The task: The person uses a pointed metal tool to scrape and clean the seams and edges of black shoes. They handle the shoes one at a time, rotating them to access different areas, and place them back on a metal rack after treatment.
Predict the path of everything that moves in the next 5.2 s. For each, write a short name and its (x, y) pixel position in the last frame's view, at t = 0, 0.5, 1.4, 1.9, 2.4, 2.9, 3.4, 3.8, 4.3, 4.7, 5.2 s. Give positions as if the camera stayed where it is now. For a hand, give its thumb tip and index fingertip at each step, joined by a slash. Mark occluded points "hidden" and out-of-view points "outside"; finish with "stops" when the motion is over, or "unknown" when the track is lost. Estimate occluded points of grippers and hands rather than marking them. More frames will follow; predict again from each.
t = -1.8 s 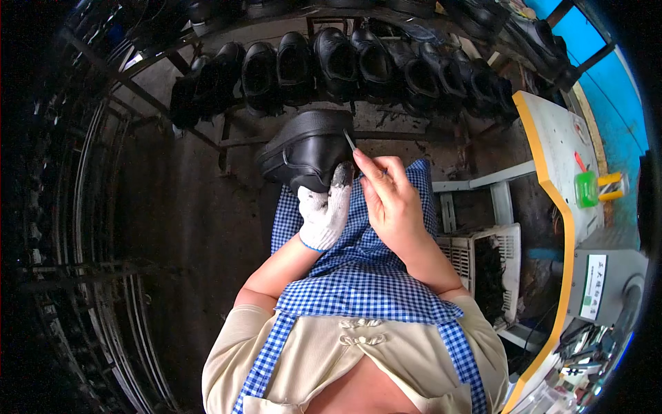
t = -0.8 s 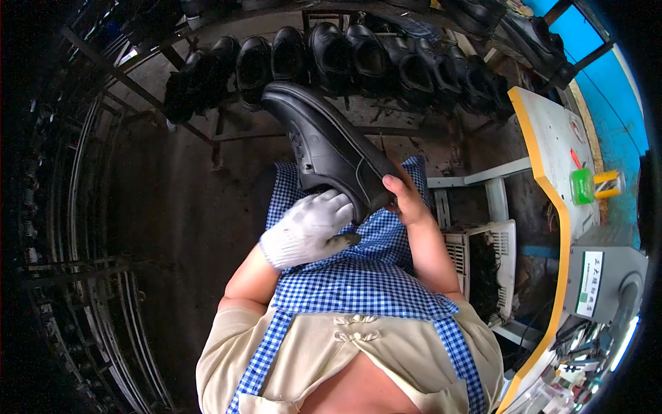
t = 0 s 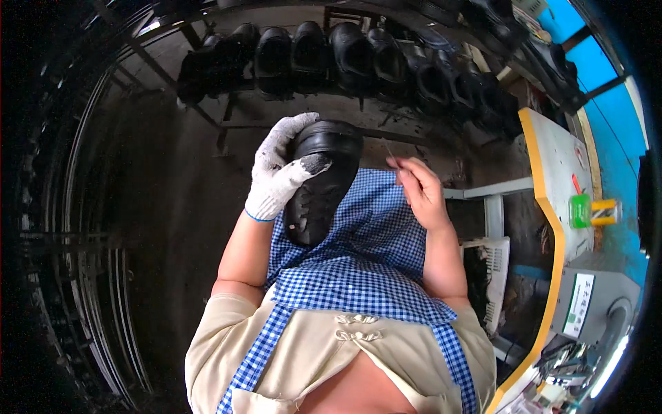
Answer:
pointed metal scraping tool: (391, 155) hidden hidden hidden hidden (571, 126) (513, 60) (490, 83) (443, 127) (390, 141) (431, 145)
black leather shoe: (321, 181) (319, 176) (342, 158) (360, 153) (440, 136) (570, 70) (531, 48) stops
black leather shoe: hidden hidden hidden hidden (497, 19) (497, 19) (497, 19) (518, 45) (387, 165) (369, 165) (364, 169)
left hand: (325, 164)/(315, 119) (291, 126)/(289, 103) (302, 136)/(272, 102) (271, 121)/(271, 109) (302, 149)/(304, 133) (313, 179)/(316, 165) (313, 189)/(316, 176) (320, 198)/(324, 185) (343, 168)/(347, 130) (366, 180)/(372, 166) (366, 182)/(372, 168)
right hand: (400, 171)/(391, 161) (388, 181)/(393, 146) (387, 220)/(386, 195) (424, 193)/(409, 181) (473, 207)/(477, 177) (554, 93)/(563, 108) (478, 49)/(513, 59) (512, 72)/(534, 81) (398, 181)/(422, 141) (384, 178)/(394, 152) (393, 162)/(396, 160)

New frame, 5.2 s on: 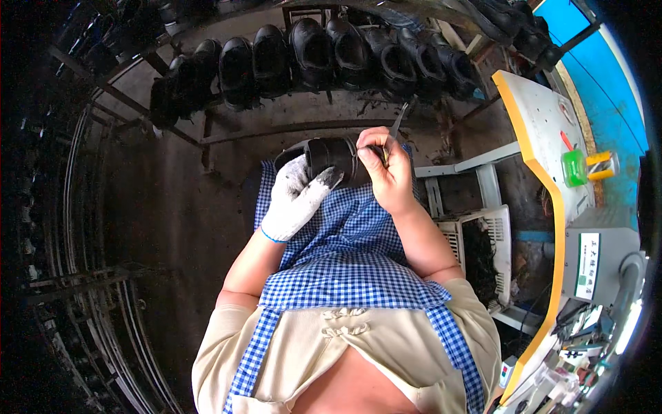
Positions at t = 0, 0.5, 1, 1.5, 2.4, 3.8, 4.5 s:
pointed metal scraping tool: (396, 126) (326, 241) hidden hidden (337, 210) hidden hidden
black leather shoe: (326, 164) (298, 132) (305, 139) (311, 159) (305, 213) (389, 101) outside
left hand: (336, 175)/(340, 160) (296, 136)/(296, 128) (341, 204)/(341, 194) (255, 133)/(241, 109) (333, 208)/(335, 160) (281, 130)/(294, 102) (299, 177)/(304, 163)
right hand: (360, 150)/(363, 148) (319, 230)/(313, 216) (373, 162)/(356, 155) (370, 181)/(341, 173) (365, 192)/(364, 185) (420, 197)/(429, 155) (429, 16)/(461, 19)

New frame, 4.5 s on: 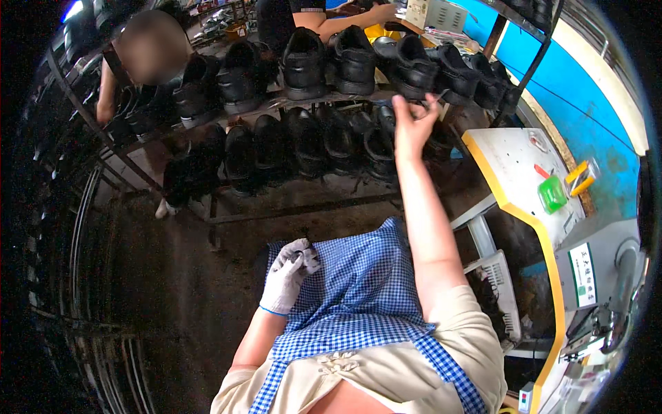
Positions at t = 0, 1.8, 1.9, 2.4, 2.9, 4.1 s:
pointed metal scraping tool: hidden (349, 283) (347, 252) (314, 243) (313, 244) (372, 276)
black leather shoe: (352, 60) (303, 248) (302, 258) (306, 273) (306, 277) (279, 258)
left hand: (300, 255)/(304, 243) (285, 224)/(268, 202) (295, 241)/(279, 209) (307, 263)/(296, 225) (310, 266)/(299, 228) (227, 227)/(240, 216)
right hand: (395, 99)/(424, 94) (350, 291)/(344, 280) (350, 262)/(341, 243) (343, 250)/(323, 243) (341, 252)/(322, 243) (352, 287)/(349, 257)

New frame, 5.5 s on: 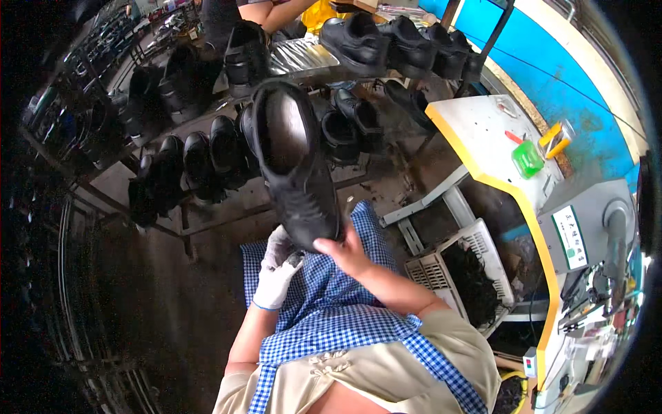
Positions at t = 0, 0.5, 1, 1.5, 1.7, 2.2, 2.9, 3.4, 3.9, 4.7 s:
pointed metal scraping tool: hidden hidden (241, 52) (257, 122) (266, 157) (295, 242) (312, 278) (317, 265) (326, 239) hidden
black leather shoe: (295, 166) (317, 49) stops
black leather shoe: (246, 57) (246, 57) (241, 54) (261, 182) (260, 244) (277, 271) (290, 288) (286, 299) (235, 259) (294, 219)
left hand: (298, 252)/(289, 226) (293, 269)/(295, 254) (290, 268)/(293, 253) (236, 246)/(256, 224) (213, 232)/(214, 217) (264, 258)/(246, 220) (303, 285)/(301, 244) (294, 290)/(299, 247) (198, 248)/(178, 224) (265, 252)/(282, 244)
right hand: (312, 240)/(318, 211) (343, 74)/(331, 88) (243, 67)/(245, 37) (313, 244)/(316, 228) (330, 287)/(323, 279) (303, 247)/(292, 237) (332, 264)/(328, 258) (326, 260)/(321, 251) (320, 252)/(315, 240) (300, 241)/(312, 172)

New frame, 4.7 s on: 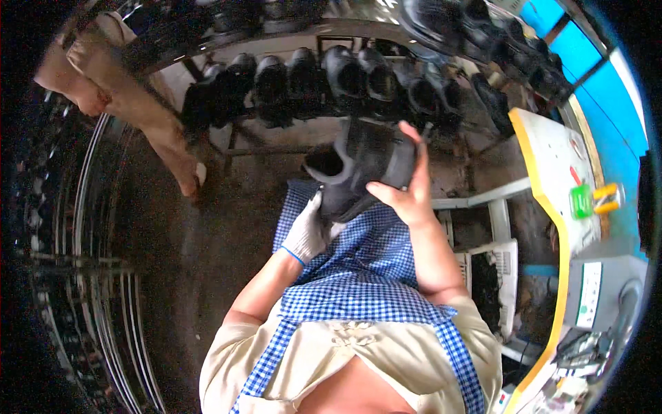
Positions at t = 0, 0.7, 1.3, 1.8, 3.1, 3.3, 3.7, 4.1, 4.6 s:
pointed metal scraping tool: hidden hidden (357, 201) (368, 186) (333, 154) (332, 151) (331, 153) (370, 121) hidden
black leather shoe: (360, 168) (340, 189) (326, 183) (329, 175) (296, 159) (292, 160) (286, 163) (323, 171) (323, 161)
left hand: (318, 191)/(336, 189) (319, 205)/(332, 187) (339, 204)/(339, 186) (348, 199)/(350, 184) (321, 177)/(324, 167) (324, 177)/(325, 167) (325, 176)/(325, 168) (344, 194)/(344, 177) (358, 228)/(355, 213)
right hand: (368, 190)/(402, 126) (345, 221)/(358, 147) (363, 193)/(360, 180) (369, 178)/(371, 170) (352, 189)/(344, 164) (350, 188)/(342, 162) (346, 192)/(338, 164) (372, 151)/(376, 127) (376, 190)/(370, 168)

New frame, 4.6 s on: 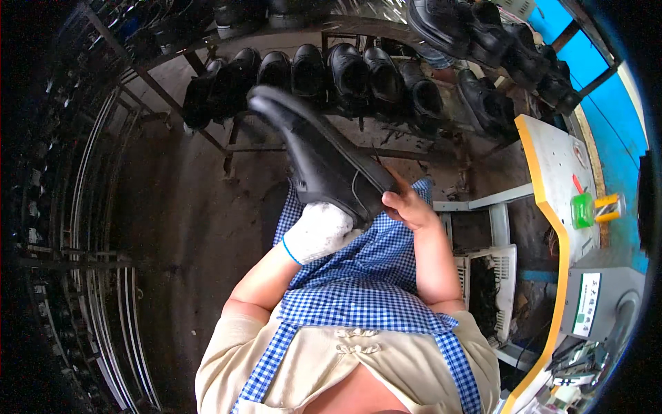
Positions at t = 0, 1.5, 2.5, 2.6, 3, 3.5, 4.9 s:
pointed metal scraping tool: hidden (341, 187) (350, 197) (346, 197) (342, 191) (357, 201) (358, 203)
black leather shoe: (326, 160) (333, 155) (338, 157) (339, 156) (341, 152) (340, 159) (344, 160)
left hand: (359, 229)/(357, 214) (326, 186)/(323, 169) (334, 183)/(332, 161) (335, 186)/(332, 166) (335, 196)/(333, 174) (334, 187)/(333, 167) (332, 199)/(332, 178)
right hand: (379, 192)/(373, 169) (359, 182)/(360, 175) (364, 187)/(369, 181) (363, 190)/(367, 183) (358, 188)/(369, 181) (363, 188)/(372, 183) (366, 195)/(371, 188)

